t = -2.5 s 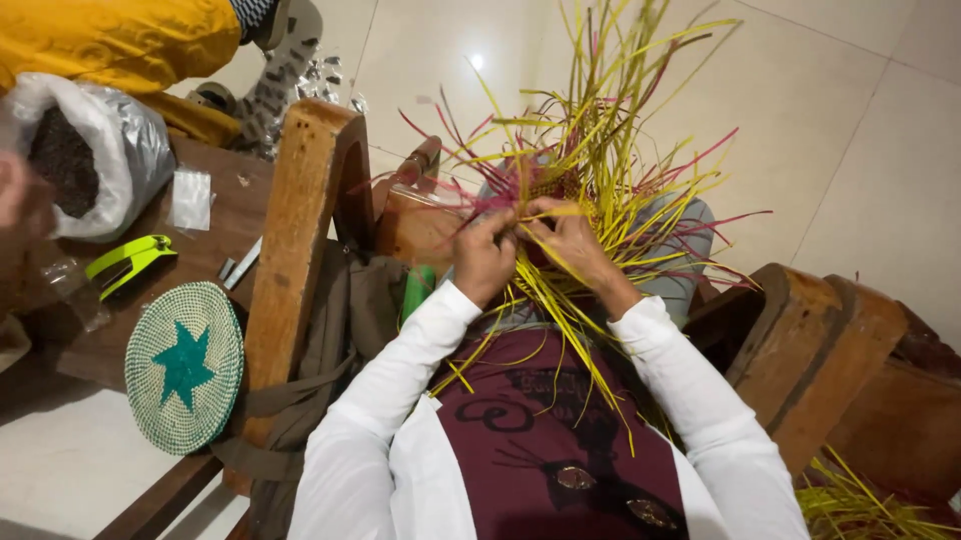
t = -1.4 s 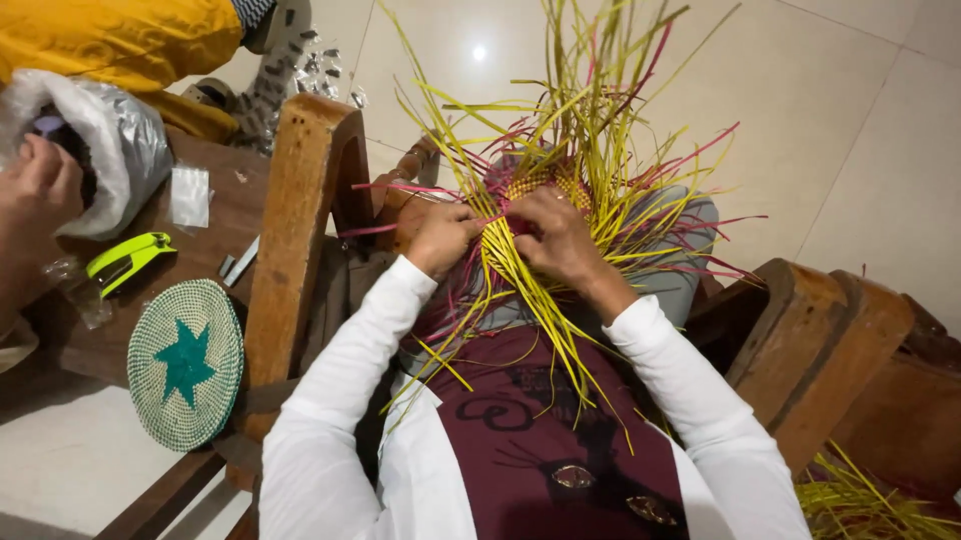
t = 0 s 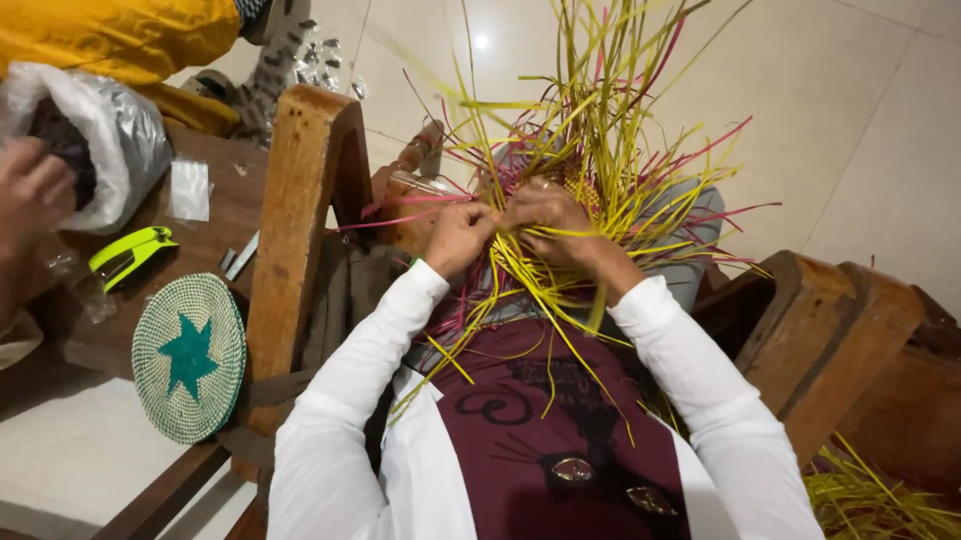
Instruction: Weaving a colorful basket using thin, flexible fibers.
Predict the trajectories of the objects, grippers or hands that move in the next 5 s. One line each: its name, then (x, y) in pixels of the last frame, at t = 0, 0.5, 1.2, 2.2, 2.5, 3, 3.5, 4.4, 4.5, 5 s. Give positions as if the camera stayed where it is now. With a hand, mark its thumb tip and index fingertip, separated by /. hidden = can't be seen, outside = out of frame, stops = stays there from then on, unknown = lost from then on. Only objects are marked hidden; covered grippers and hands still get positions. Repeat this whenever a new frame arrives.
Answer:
left hand: (495, 221)/(500, 227) (497, 219)/(505, 214) (513, 223)/(506, 214) (499, 208)/(496, 220) (492, 215)/(494, 220) (498, 214)/(496, 215) (506, 256)/(495, 259) (502, 215)/(494, 213) (502, 218)/(495, 214) (506, 222)/(503, 214)
right hand: (507, 228)/(508, 229) (496, 218)/(491, 198) (507, 201)/(501, 197) (521, 226)/(512, 210) (501, 216)/(511, 216) (517, 217)/(491, 222) (531, 319)/(505, 298) (509, 208)/(499, 200) stops

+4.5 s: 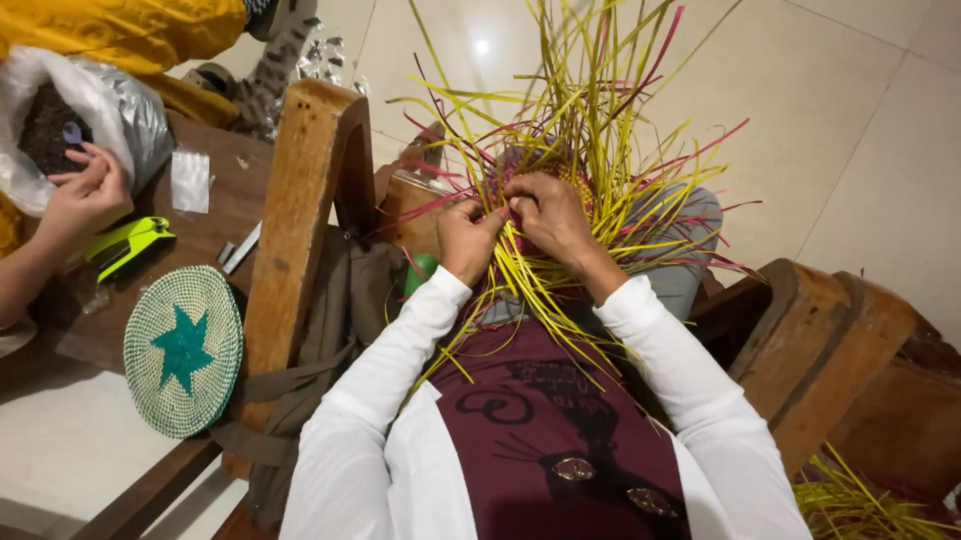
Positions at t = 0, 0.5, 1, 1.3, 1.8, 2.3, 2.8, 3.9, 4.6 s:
left hand: (505, 214)/(498, 210) (509, 218)/(506, 209) (504, 214)/(504, 209) (508, 217)/(505, 207) (509, 212)/(502, 186) (499, 211)/(476, 207) (476, 207)/(463, 201) (495, 220)/(496, 221) (491, 214)/(501, 219)
right hand: (517, 202)/(505, 195) (514, 204)/(502, 196) (519, 200)/(510, 185) (522, 201)/(506, 195) (503, 213)/(500, 206) (454, 304)/(456, 303) (508, 220)/(499, 199) (492, 199)/(496, 206) (508, 208)/(506, 212)

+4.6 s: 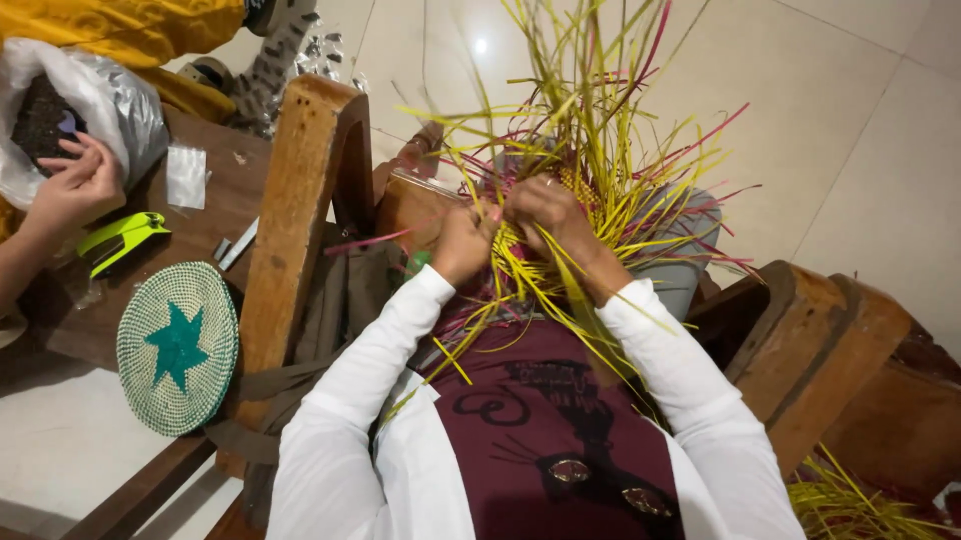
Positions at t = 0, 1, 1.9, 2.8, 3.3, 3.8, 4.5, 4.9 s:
left hand: (493, 215)/(503, 221) (504, 215)/(498, 230) (515, 224)/(506, 222) (517, 218)/(508, 213) (517, 227)/(521, 208) (511, 209)/(509, 208) (495, 211)/(486, 222) (484, 217)/(486, 224)
right hand: (511, 209)/(508, 213) (517, 232)/(513, 228) (526, 247)/(524, 252) (521, 222)/(520, 200) (524, 221)/(516, 211) (447, 306)/(443, 305) (518, 229)/(508, 203) (515, 228)/(510, 199)

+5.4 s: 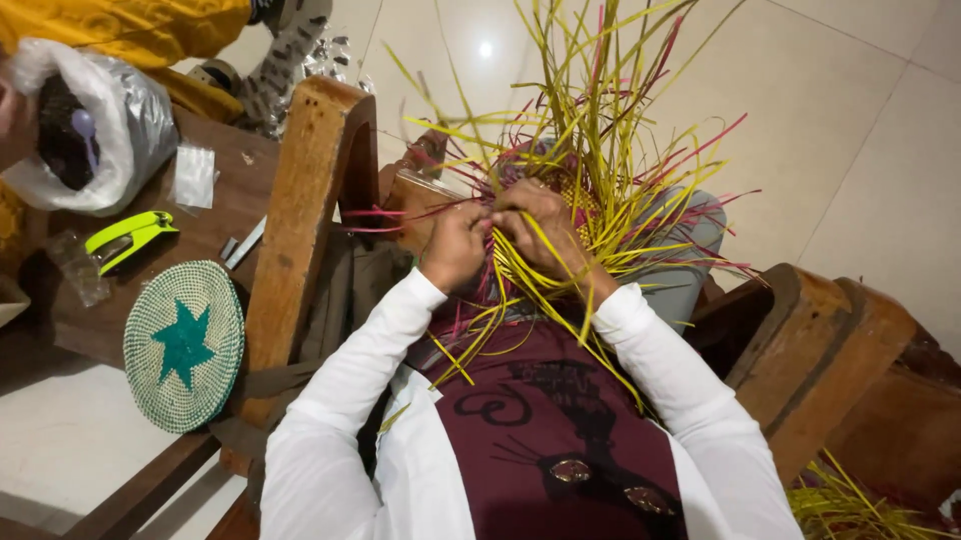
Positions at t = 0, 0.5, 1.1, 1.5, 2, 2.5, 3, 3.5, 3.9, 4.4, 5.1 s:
left hand: (484, 223)/(495, 225) (499, 227)/(501, 229) (496, 226)/(500, 222) (507, 225)/(508, 219) (502, 224)/(503, 220) (528, 225)/(523, 214) (515, 236)/(514, 227) (513, 234)/(520, 216) (502, 226)/(504, 214) (503, 219)/(499, 213) (483, 219)/(489, 221)
right hand: (495, 212)/(496, 216) (510, 216)/(508, 219) (508, 229)/(504, 228) (507, 215)/(509, 216) (516, 243)/(514, 237) (532, 211)/(528, 207) (522, 214)/(522, 221) (518, 217)/(517, 215) (525, 222)/(523, 221) (481, 306)/(479, 305) (515, 234)/(510, 211)

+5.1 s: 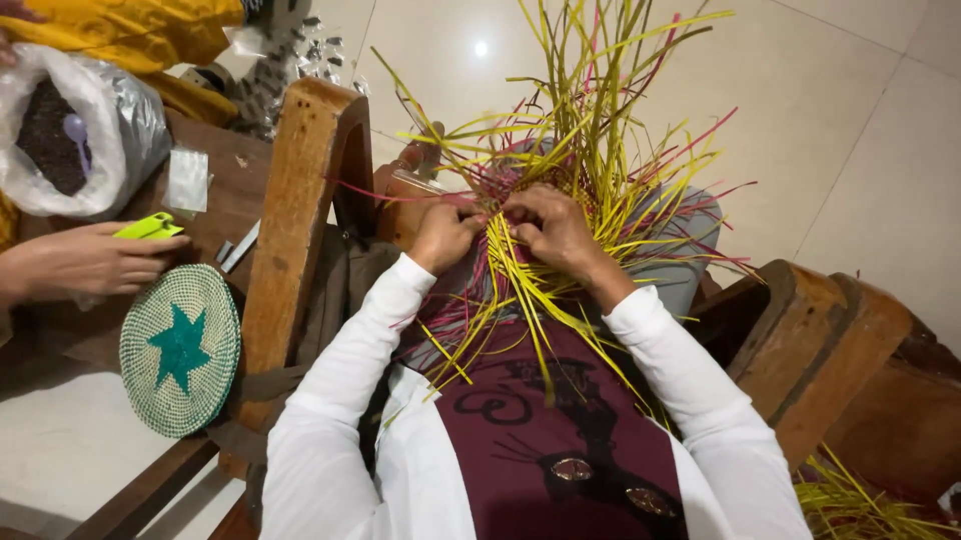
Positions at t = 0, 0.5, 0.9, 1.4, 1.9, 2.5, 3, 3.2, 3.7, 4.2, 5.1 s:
left hand: (479, 219)/(484, 221) (479, 229)/(491, 224) (488, 222)/(495, 218) (498, 228)/(502, 217) (502, 223)/(505, 214) (500, 225)/(506, 217) (500, 218)/(500, 216) (505, 213)/(498, 208) (505, 223)/(504, 209) (502, 213)/(498, 208) (495, 191)/(497, 196)
right hand: (510, 234)/(505, 211) (495, 224)/(493, 214) (503, 228)/(500, 225) (503, 220)/(503, 212) (509, 211)/(498, 208) (512, 218)/(512, 208) (520, 238)/(515, 241) (519, 242)/(510, 236) (515, 224)/(502, 208) (446, 303)/(455, 298) (491, 358)/(474, 320)

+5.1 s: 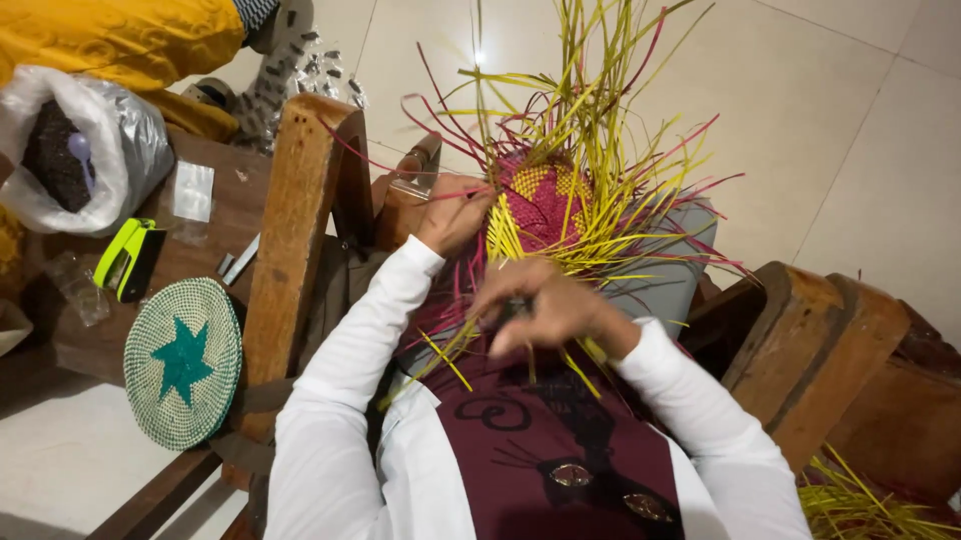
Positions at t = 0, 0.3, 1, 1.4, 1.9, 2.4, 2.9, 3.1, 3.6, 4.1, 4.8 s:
yellow and pink partly woven basket: (539, 207) (545, 215) (551, 214) stops
left hand: (497, 193)/(499, 198) (492, 221)/(498, 222) (504, 222)/(503, 222) (498, 226)/(506, 219) (506, 230)/(510, 224) (517, 216)/(506, 214) (516, 208)/(515, 208) (514, 216)/(501, 199) (517, 217)/(505, 212) (510, 221)/(485, 201) (509, 227)/(495, 208)
right hand: (493, 359)/(476, 321) (511, 235)/(506, 221) (512, 209)/(507, 210) (511, 229)/(513, 230) (518, 214)/(516, 214) (528, 236)/(523, 238) (530, 211)/(530, 203) (529, 209)/(525, 202) (525, 214)/(518, 203) (523, 210)/(513, 204) (519, 211)/(506, 205)

